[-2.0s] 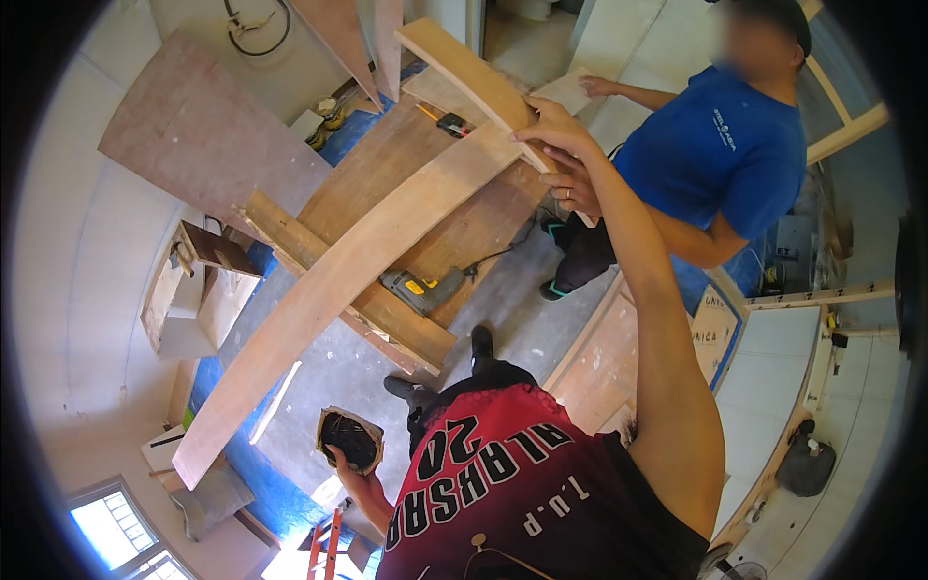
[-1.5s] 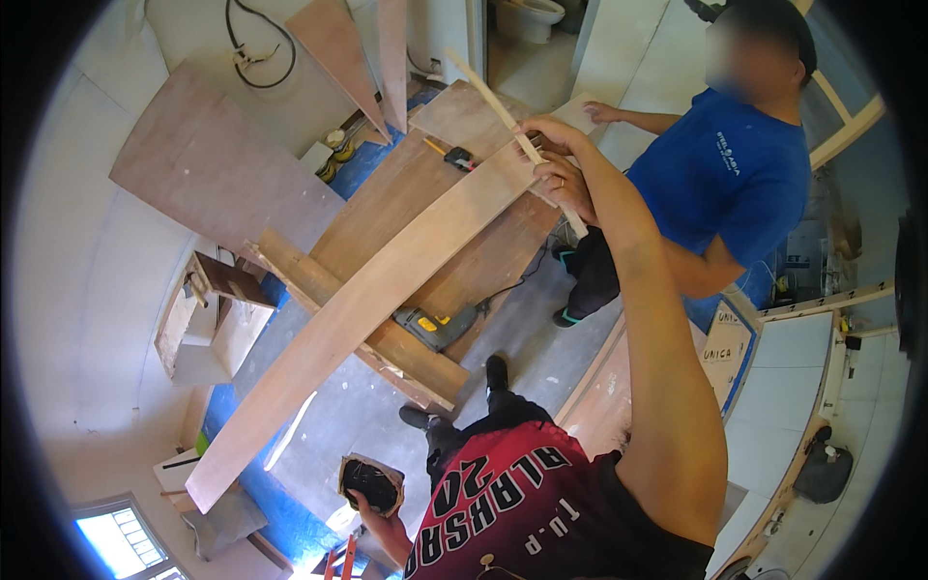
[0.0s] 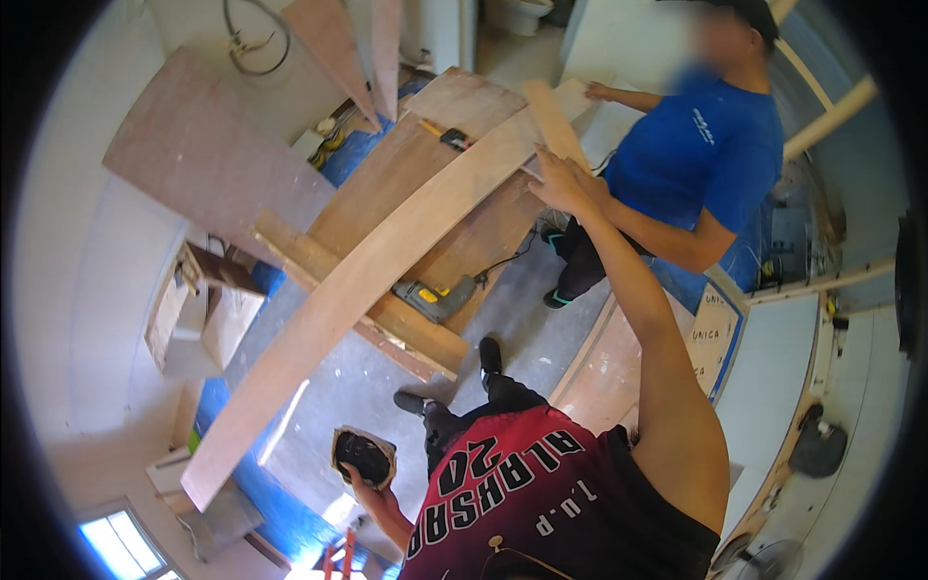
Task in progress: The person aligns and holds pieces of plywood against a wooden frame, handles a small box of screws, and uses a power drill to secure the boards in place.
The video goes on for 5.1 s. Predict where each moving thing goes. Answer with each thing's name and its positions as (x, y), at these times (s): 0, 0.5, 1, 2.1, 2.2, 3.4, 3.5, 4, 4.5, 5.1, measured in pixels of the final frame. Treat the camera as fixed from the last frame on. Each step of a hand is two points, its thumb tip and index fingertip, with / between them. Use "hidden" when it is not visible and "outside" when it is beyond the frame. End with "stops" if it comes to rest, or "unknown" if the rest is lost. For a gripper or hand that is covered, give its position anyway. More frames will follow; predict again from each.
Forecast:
small cardboard box of screws: (362, 458) (351, 503) (306, 561) (185, 525) (173, 508) (130, 349) (137, 333) (173, 230) (232, 155) (304, 94)
left hand: (343, 466)/(351, 454) (336, 518)/(342, 502) (295, 564)/(296, 551) (177, 526)/(184, 521) (163, 508)/(170, 503) (121, 341)/(133, 340) (128, 324)/(140, 322) (166, 218)/(177, 217) (228, 142)/(238, 145) (305, 83)/(311, 86)
right hand: (532, 185)/(539, 142) (446, 303)/(439, 290) (324, 450)/(320, 437) (180, 447)/(173, 438) (166, 444)/(156, 434) (134, 379)/(135, 365) (143, 371)/(146, 357) (184, 340)/(195, 334) (243, 259)/(260, 258) (329, 162)/(345, 165)

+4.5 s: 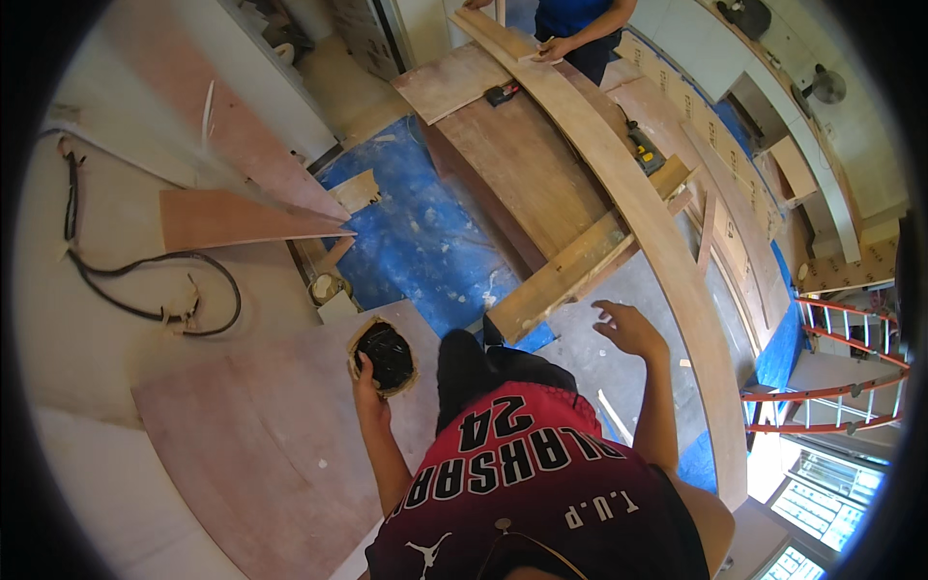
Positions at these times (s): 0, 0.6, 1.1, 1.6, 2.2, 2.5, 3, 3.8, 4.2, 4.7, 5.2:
small cardboard box of screws: (383, 357) (330, 228) (323, 131) (307, 87) (335, 42) (338, 33) (341, 31) (352, 27) (361, 27) (358, 28) (416, 72)
short plywood strip: (503, 36) (503, 36) (503, 36) (505, 45) (507, 53) (509, 58) (505, 53) (436, 44) (421, 41) (414, 52) (404, 85)
left hand: (360, 355)/(363, 347) (317, 218)/(316, 223) (312, 120)/(316, 129) (300, 79)/(307, 90) (333, 33)/(334, 42) (335, 26)/(338, 36) (339, 23)/(342, 34) (351, 18)/(354, 28) (361, 17)/(365, 26) (360, 18)/(364, 25) (416, 60)/(425, 67)
right hand: (596, 330)/(596, 309) (477, 206)/(484, 193) (446, 148)/(455, 146) (496, 51)/(515, 45) (508, 60)/(526, 49) (513, 66)/(529, 54) (503, 62)/(523, 52) (426, 55)/(431, 52) (414, 53)/(416, 50) (393, 63)/(403, 62) (368, 94)/(376, 106)

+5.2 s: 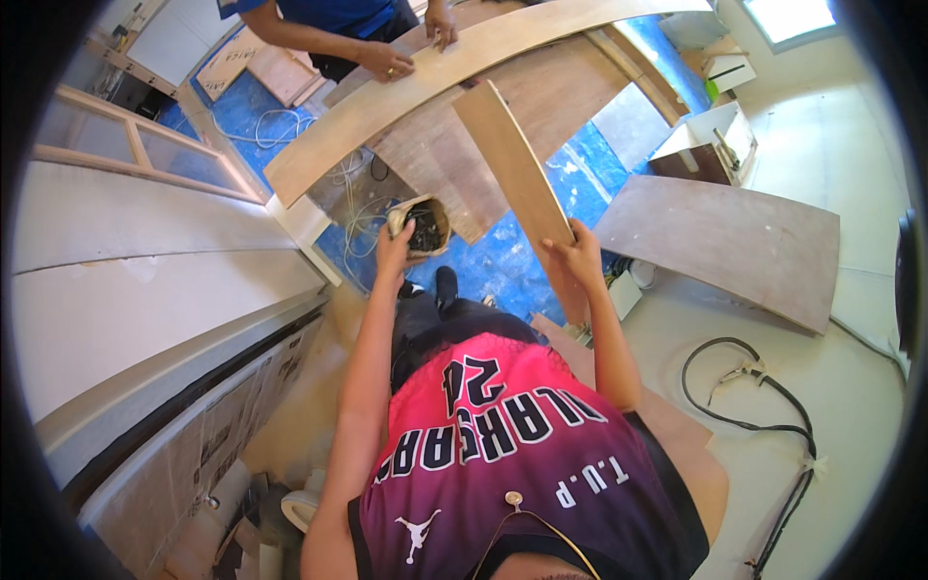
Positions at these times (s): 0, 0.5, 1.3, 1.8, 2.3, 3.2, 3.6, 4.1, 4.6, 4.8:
small cardboard box of screws: (420, 228) (453, 177) stops
short plywood strip: (528, 191) (534, 189) (403, 265) (409, 235) (410, 177) (420, 142) (425, 137) (430, 147) stops
left hand: (414, 223)/(402, 221) (450, 175)/(434, 169) (401, 259)/(384, 252) (406, 230)/(377, 227) (402, 172)/(376, 167) (403, 137)/(395, 127) (410, 134)/(391, 116) (407, 145)/(387, 122) stops
right hand: (547, 241)/(559, 224) (564, 245)/(572, 230) (544, 296)/(540, 291) (489, 308)/(509, 289) (474, 235)/(485, 228) (476, 203)/(502, 205) (480, 202)/(505, 208) (487, 204)/(506, 208) stops

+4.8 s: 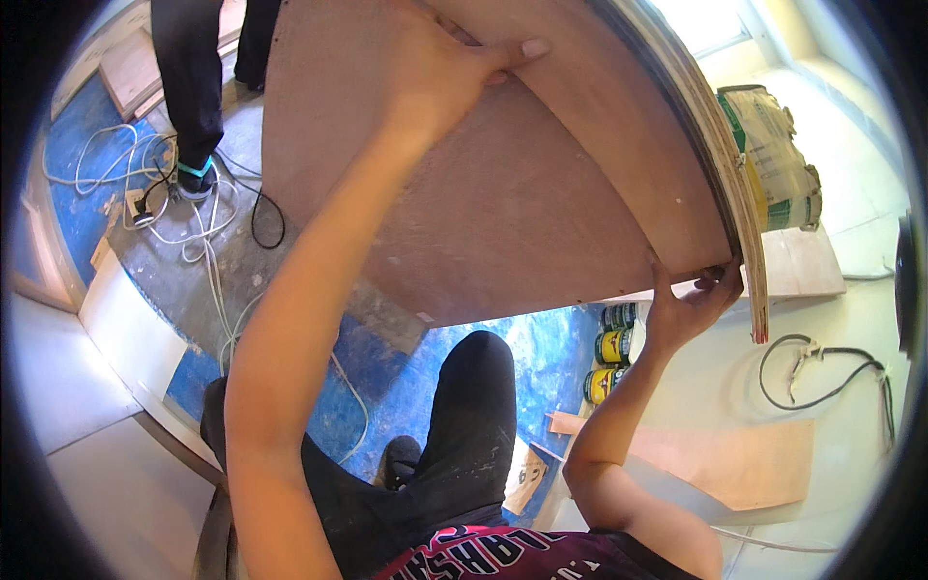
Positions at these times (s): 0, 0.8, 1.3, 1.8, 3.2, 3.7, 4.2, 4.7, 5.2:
short plywood strip: (592, 90) (547, 36) (548, 45) (557, 44) (596, 102) (600, 100) (576, 66) (558, 58) (556, 49)

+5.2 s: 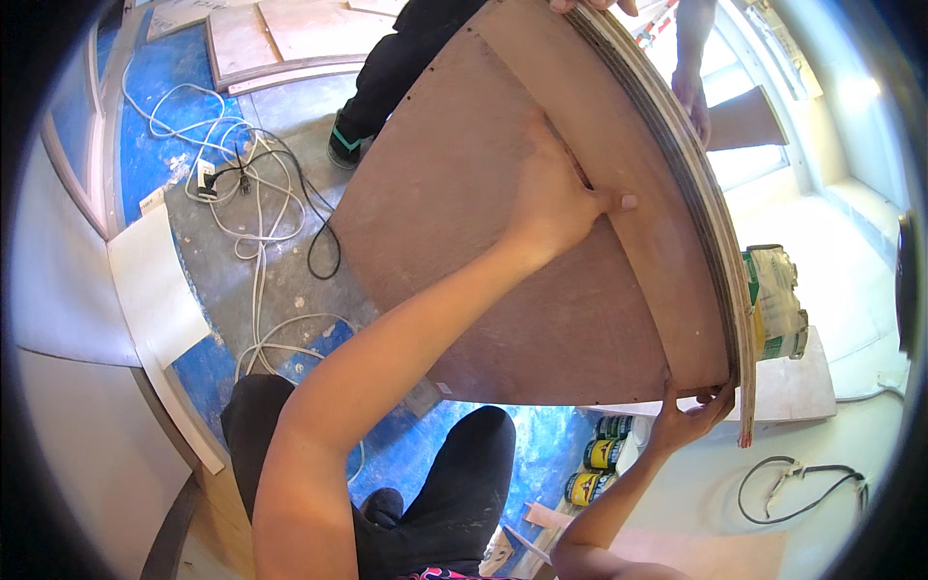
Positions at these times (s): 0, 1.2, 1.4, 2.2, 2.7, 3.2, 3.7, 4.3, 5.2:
short plywood strip: (635, 191) (653, 242) (654, 230) (669, 261) (667, 260) (660, 270) (659, 273) (676, 270) (761, 179)
left hand: (630, 192)/(549, 110) (614, 191)/(620, 109) (611, 198)/(620, 111) (613, 236)/(660, 159) (611, 234)/(654, 157) (614, 238)/(653, 154) (614, 237)/(651, 151) (619, 242)/(659, 167) (693, 252)/(777, 193)
right hand: (673, 371)/(735, 371) (663, 372)/(690, 371) (659, 369)/(694, 364) (667, 364)/(714, 364) (651, 365)/(718, 360) (648, 367)/(711, 360) (651, 370)/(710, 359) (653, 373)/(719, 360) (657, 351)/(735, 364)

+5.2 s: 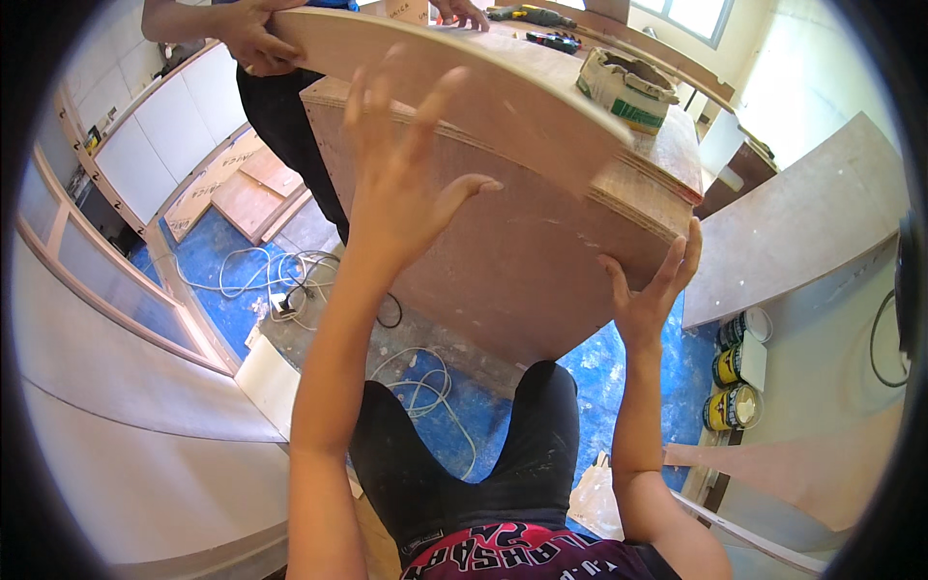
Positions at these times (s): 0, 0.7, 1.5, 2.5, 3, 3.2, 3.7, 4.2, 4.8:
left hand: (478, 182)/(458, 88) (361, 344)/(356, 332) (350, 417)/(362, 377) (423, 381)/(417, 357) (404, 379)/(400, 358) (402, 384)/(399, 356) (384, 357)/(374, 300) (377, 276)/(382, 241) (376, 131)/(375, 145)
right hand: (605, 259)/(678, 228) (621, 267)/(677, 231) (613, 264)/(675, 228) (619, 268)/(691, 240) (617, 267)/(683, 241) (617, 268)/(684, 241) (610, 271)/(673, 242) stops

